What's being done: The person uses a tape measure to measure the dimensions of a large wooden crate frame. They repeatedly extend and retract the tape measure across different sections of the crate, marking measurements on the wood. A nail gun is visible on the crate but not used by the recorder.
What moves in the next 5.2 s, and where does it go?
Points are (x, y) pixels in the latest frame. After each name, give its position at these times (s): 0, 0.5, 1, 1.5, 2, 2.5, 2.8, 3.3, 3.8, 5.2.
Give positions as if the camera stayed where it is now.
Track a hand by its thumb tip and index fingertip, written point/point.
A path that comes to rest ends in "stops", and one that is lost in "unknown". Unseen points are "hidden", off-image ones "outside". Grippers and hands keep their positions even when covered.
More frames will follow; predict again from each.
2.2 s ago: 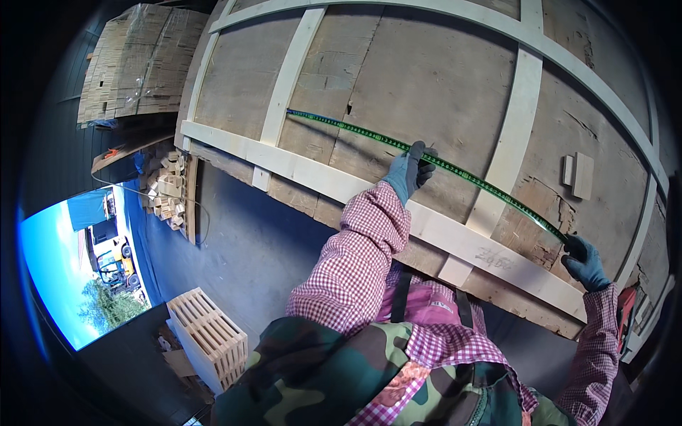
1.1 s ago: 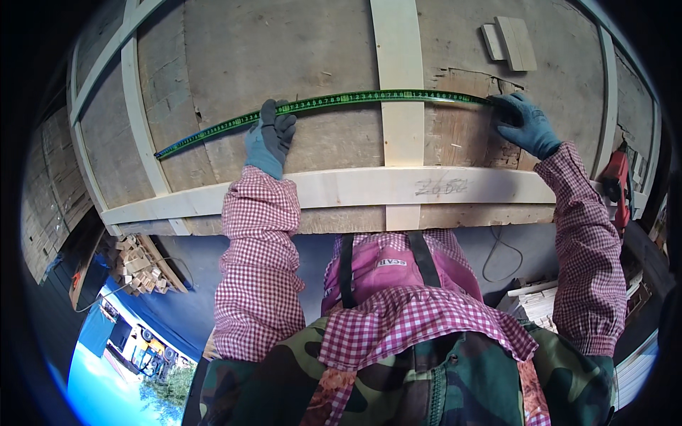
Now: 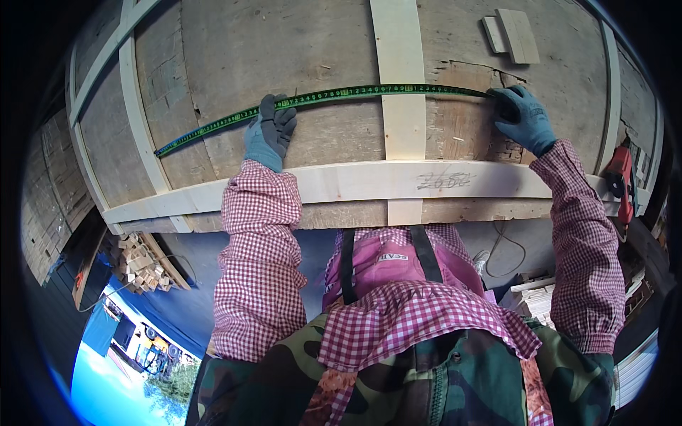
black tape measure with green blade: (505, 106) (497, 156) (556, 128) stops
red nail gun: (620, 179) (620, 179) (620, 179) (620, 179) (613, 178) (628, 168) (622, 218) (482, 214) (543, 225) (599, 166)
larger pair of wood blocks: (513, 36) (513, 36) (513, 36) (513, 36) (513, 36) (513, 36) (513, 36) (513, 36) (513, 36) (492, 157)
left hand: (270, 95)/(279, 97) (382, 105)/(387, 98) (381, 175)/(341, 127) (354, 178)/(319, 129) (364, 180)/(331, 126) (380, 183)/(336, 133) (393, 168)/(351, 119) (398, 164)/(357, 120) (398, 148)/(356, 104) (473, 187)/(458, 155)
right hand: (500, 118)/(493, 91) (476, 167)/(476, 111) (538, 125)/(563, 98) (589, 143)/(614, 133) (618, 203)/(629, 188) (627, 190)/(635, 183) (607, 237)/(601, 234) (478, 234)/(476, 214) (532, 244)/(544, 222) (592, 189)/(614, 171)

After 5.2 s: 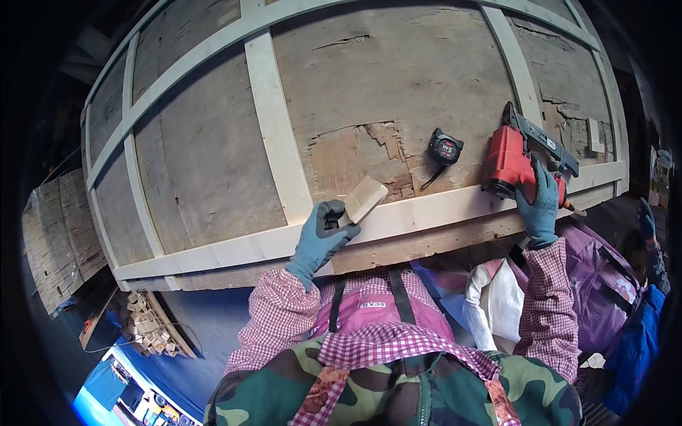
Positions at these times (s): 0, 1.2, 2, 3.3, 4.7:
larger pair of wood blocks: (361, 201) (362, 242) (561, 117) stops
smaller pale wood blocks: (595, 135) (595, 135) (594, 138) (357, 269) (311, 258)
left hand: (357, 231)/(344, 209) (248, 275)/(261, 283) (365, 246)/(366, 262) (321, 279)/(338, 265) (306, 266)/(312, 264)
right hand: (517, 191)/(531, 157) (379, 242)/(380, 230) (579, 149)/(593, 143) (384, 279)/(389, 255) (403, 264)/(399, 249)

